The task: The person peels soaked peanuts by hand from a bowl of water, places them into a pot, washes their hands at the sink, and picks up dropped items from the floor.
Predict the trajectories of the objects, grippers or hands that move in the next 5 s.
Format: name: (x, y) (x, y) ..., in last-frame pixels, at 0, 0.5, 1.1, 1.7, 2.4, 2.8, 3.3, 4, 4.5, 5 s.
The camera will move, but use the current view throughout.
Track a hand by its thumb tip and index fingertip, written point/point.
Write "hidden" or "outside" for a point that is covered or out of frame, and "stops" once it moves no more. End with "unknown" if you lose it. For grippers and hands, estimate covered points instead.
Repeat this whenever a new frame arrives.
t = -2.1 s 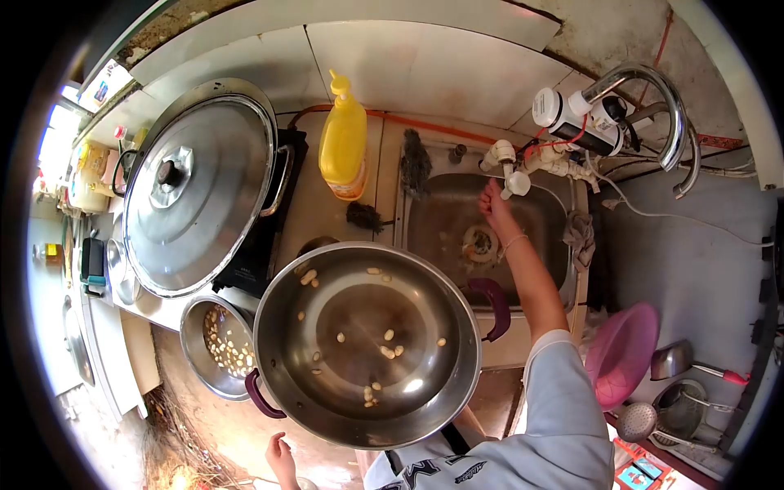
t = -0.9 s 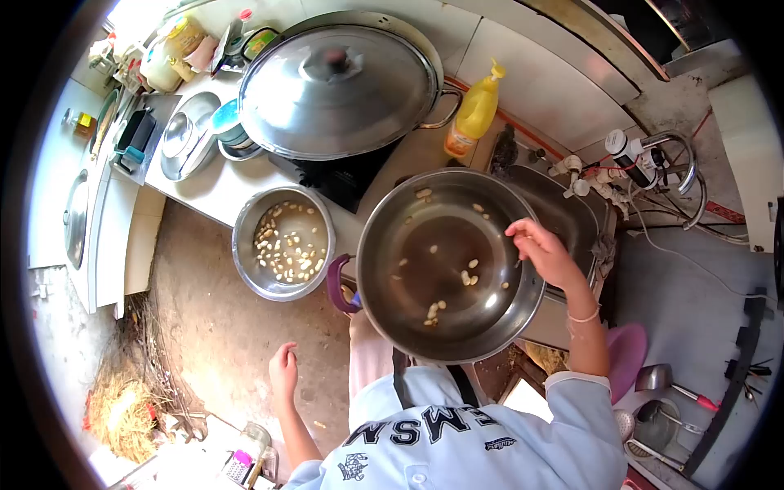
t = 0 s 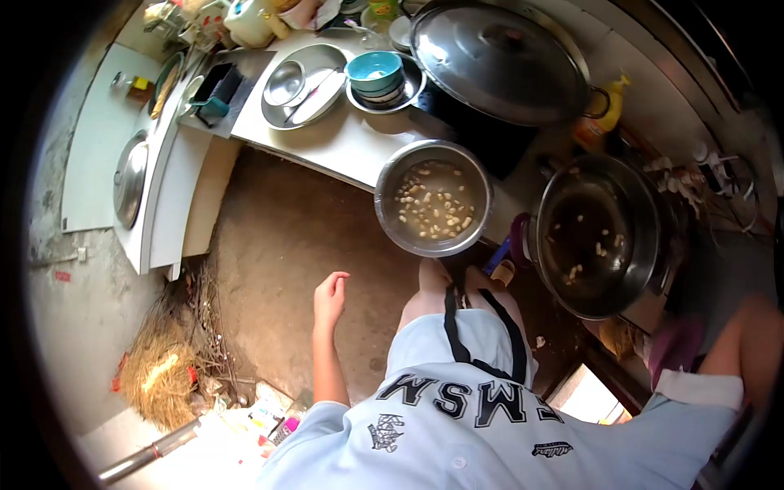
left hand: (341, 279)/(346, 277) (331, 271)/(336, 268) (407, 194)/(395, 191) (403, 179)/(407, 173) (413, 180)/(415, 176) (405, 197)/(406, 195) (405, 193)/(408, 186) stops

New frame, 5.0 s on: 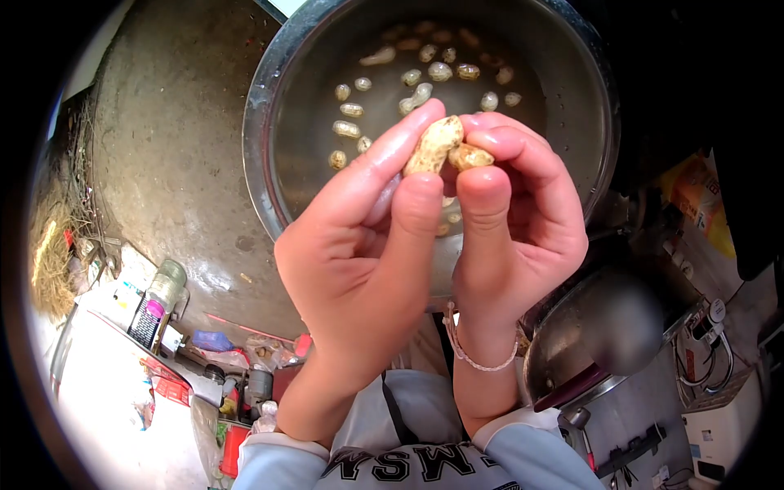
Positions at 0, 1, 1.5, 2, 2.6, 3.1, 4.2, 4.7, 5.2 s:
long peanut in shell: (435, 146) (421, 165) (427, 168) (418, 178) (408, 185) (417, 205) (423, 224) (423, 231) (421, 236)
small brownish peanut: (470, 158) (459, 167) (466, 172) (457, 181) (443, 200) (464, 189) (467, 228) (480, 229) (481, 230)
left hand: (431, 176)/(424, 112) (412, 187)/(412, 134) (407, 192)/(410, 131) (387, 192)/(415, 146) (375, 202)/(403, 156) (388, 230)/(405, 169) (417, 256)/(401, 185) (409, 261)/(396, 183) (422, 271)/(392, 182)
right hand: (487, 164)/(493, 128) (455, 170)/(467, 144) (455, 184)/(470, 155) (458, 191)/(471, 162) (445, 211)/(471, 173) (451, 213)/(469, 175) (461, 255)/(489, 202) (470, 241)/(494, 189) (489, 254)/(504, 195)

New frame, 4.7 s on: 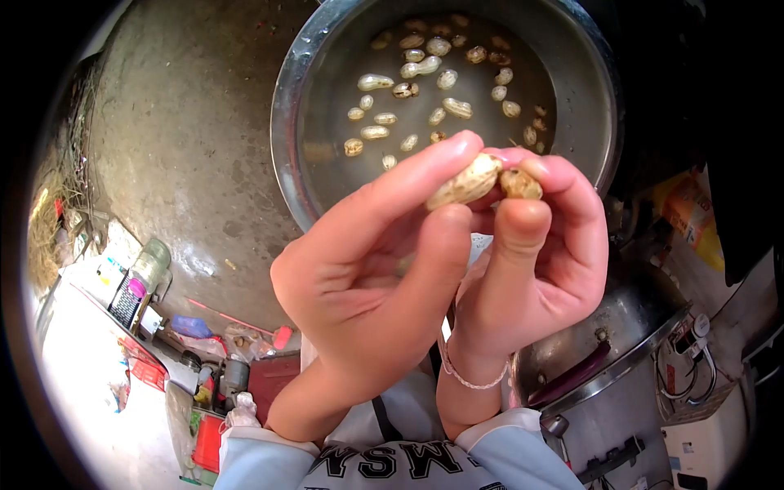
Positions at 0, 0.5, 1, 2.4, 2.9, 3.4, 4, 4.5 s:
long peanut in shell: (466, 183) (466, 185) (449, 194) (429, 177) (440, 171) (419, 179) (413, 182) (392, 202)
small brownish peanut: (519, 185) (523, 183) (488, 207) (470, 165) (453, 188) (464, 177) (449, 184) (422, 208)
left hand: (450, 210)/(444, 135) (462, 222)/(443, 132) (429, 214)/(427, 153) (410, 201)/(404, 158) (416, 200)/(406, 158) (422, 204)/(359, 133) (420, 222)/(352, 159) (409, 238)/(321, 175)
right hand: (513, 191)/(531, 153) (534, 201)/(541, 158) (487, 230)/(515, 195) (468, 180)/(490, 175) (447, 201)/(470, 164) (467, 184)/(485, 156) (432, 199)/(465, 171) (411, 219)/(438, 195)

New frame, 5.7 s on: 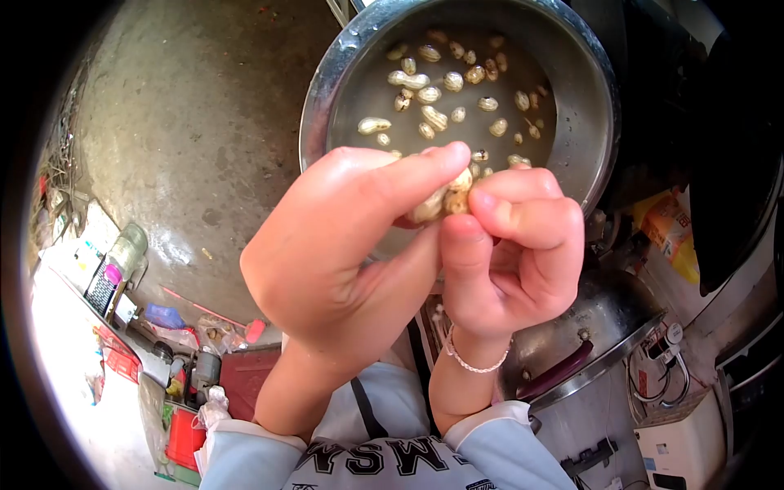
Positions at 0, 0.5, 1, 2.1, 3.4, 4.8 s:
long peanut in shell: (439, 198) (452, 206) (437, 218) (456, 235) (430, 236) (434, 232)
small brownish peanut: (457, 202) (485, 208) (503, 218) (496, 230) (464, 249) (475, 215)
left hand: (439, 208)/(449, 153) (448, 213)/(459, 166) (438, 225)/(444, 177) (442, 246)/(451, 203) (471, 267)/(444, 221) (484, 268)/(448, 182)
right hand: (442, 205)/(476, 213) (483, 207)/(523, 212) (485, 218)/(519, 212) (504, 242)/(502, 203) (481, 286)/(484, 238) (487, 219)/(494, 199)

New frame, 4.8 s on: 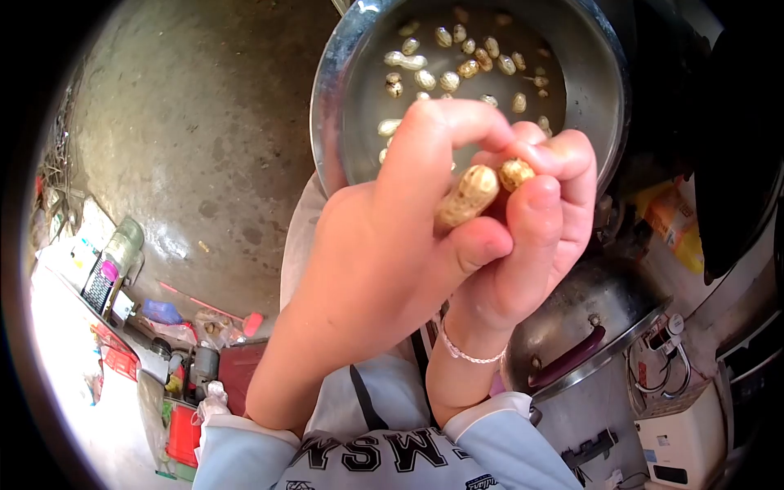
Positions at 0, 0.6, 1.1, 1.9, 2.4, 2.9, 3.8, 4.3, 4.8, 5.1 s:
long peanut in shell: (467, 197) (452, 166) (463, 161) (476, 155) (460, 160) (456, 157) (463, 151) (461, 152) (451, 188) (485, 138)
small brownish peanut: (516, 175) (514, 175) (482, 185) (511, 159) (500, 144) (491, 153) (486, 148) (487, 155) (494, 175) hidden
left hand: (527, 232)/(477, 148) (484, 182)/(472, 125) (480, 182)/(473, 136) (494, 182)/(478, 119) (466, 177)/(472, 124) (440, 172)/(466, 112) (449, 161)/(462, 118) (443, 160)/(460, 113) (415, 189)/(474, 144) (459, 113)/(466, 106)
right hand: (531, 178)/(534, 160) (562, 187)/(525, 156) (486, 180)/(507, 165) (528, 172)/(532, 156) (513, 172)/(532, 160) (502, 192)/(514, 145) (465, 158)/(499, 152) (478, 158)/(514, 155) (493, 168)/(513, 166) (496, 144)/(493, 153)

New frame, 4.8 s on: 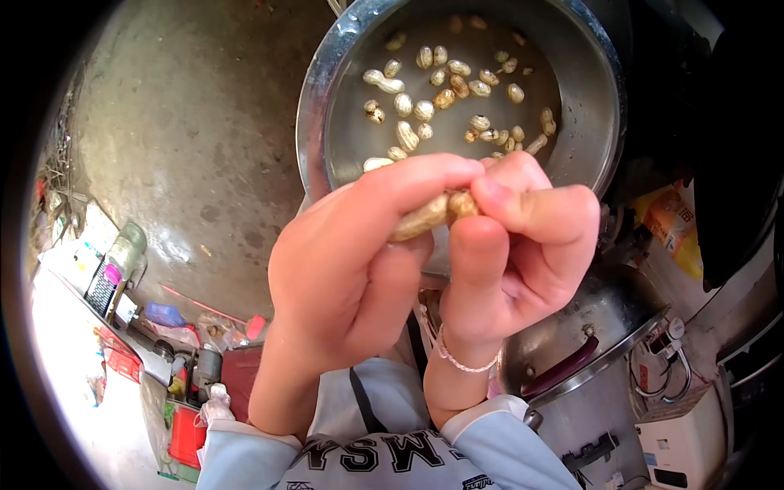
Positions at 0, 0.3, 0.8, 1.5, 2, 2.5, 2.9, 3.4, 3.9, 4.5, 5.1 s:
long peanut in shell: (423, 217) (466, 158) (500, 113) (688, 297) (678, 408) (646, 366) (499, 191) (587, 329) (608, 369) (603, 361) (575, 389)
small pale peanut: hidden hidden hidden hidden hidden hidden hidden (647, 344) (628, 387) (657, 407) (627, 309)
left hand: (388, 218)/(446, 171) (441, 131)/(450, 121) (502, 103)/(499, 123) (743, 311)/(715, 284) (660, 439)/(710, 372) (668, 412)/(688, 329) (520, 210)/(516, 151) (580, 357)/(601, 238) (581, 383)/(621, 334) (601, 380)/(608, 306) (571, 387)/(578, 329)
right hand: (461, 198)/(482, 196) (484, 157)/(481, 166) (514, 154)/(521, 142) (717, 327)/(671, 297) (683, 428)/(672, 379) (633, 358)/(644, 306) (505, 150)/(500, 142) (629, 365)/(676, 320) (585, 403)/(662, 389) (677, 431)/(658, 365) (623, 335)/(650, 327)

